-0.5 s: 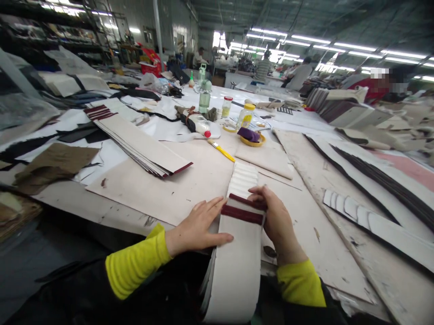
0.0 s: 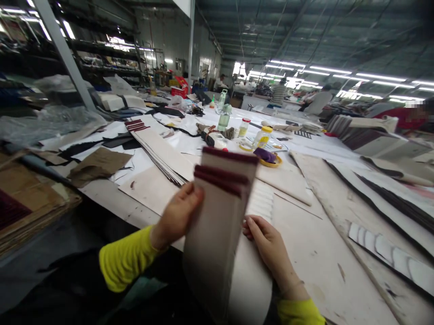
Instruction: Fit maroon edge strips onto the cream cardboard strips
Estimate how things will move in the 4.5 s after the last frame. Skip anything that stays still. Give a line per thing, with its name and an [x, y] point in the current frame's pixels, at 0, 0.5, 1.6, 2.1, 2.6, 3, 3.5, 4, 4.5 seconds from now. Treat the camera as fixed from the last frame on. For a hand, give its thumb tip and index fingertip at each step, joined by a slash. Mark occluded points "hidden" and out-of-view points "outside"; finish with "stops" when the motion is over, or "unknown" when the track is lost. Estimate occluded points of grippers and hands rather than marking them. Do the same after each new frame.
bunch of cream strips with maroon ends: [216, 230] hidden [152, 153] stops
right hand: [250, 220]/[244, 220] [252, 225]/[247, 226] [254, 262]/[249, 257] [255, 262]/[249, 256] [256, 262]/[250, 256] [255, 261]/[249, 254] [271, 254]/[280, 235] [263, 249]/[262, 238] [252, 240]/[248, 235]

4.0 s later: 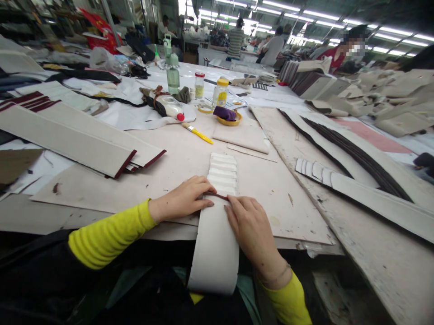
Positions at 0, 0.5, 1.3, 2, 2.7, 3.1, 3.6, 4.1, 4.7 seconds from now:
left hand: [213, 204]/[217, 196] [214, 204]/[212, 200] [205, 183]/[201, 188] [222, 194]/[230, 182] [233, 201]/[233, 196] [232, 201]/[230, 198] [214, 198]/[218, 190] [208, 199]/[214, 194] [210, 175]/[203, 180]
right hand: [227, 208]/[226, 198] [217, 204]/[213, 200] [215, 213]/[214, 197] [221, 213]/[215, 199] [233, 205]/[241, 189] [232, 206]/[234, 187] [223, 201]/[222, 189] [217, 200]/[213, 195] [224, 203]/[217, 191]

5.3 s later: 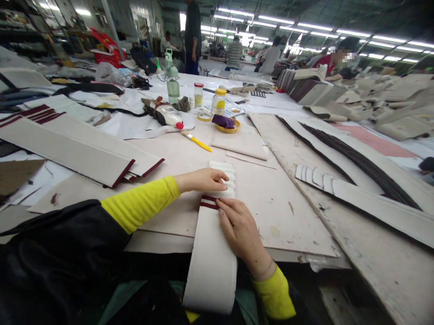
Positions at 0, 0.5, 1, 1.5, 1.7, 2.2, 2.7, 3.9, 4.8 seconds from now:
left hand: [225, 189]/[229, 183] [225, 195]/[232, 192] [227, 199]/[229, 198] [209, 195]/[215, 189] [210, 195]/[215, 191] [202, 196]/[209, 194] [211, 180]/[211, 181] [219, 178]/[216, 179] [227, 188]/[232, 184]
right hand: [223, 213]/[215, 202] [226, 212]/[218, 205] [231, 204]/[236, 184] [224, 199]/[219, 189] [219, 196]/[212, 189] [220, 200]/[214, 193] [222, 201]/[215, 195] [224, 201]/[215, 194] [236, 198]/[236, 182]

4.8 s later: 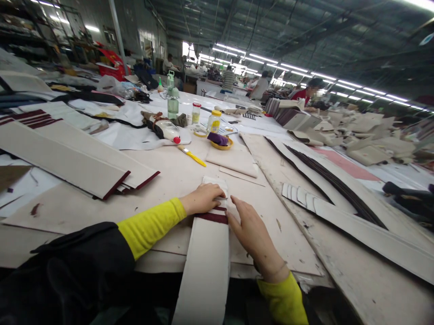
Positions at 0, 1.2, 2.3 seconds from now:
left hand: [220, 203]/[225, 199] [208, 202]/[211, 199] [194, 202]/[202, 202]
right hand: [228, 213]/[228, 197] [221, 206]/[217, 196] [208, 205]/[204, 201]

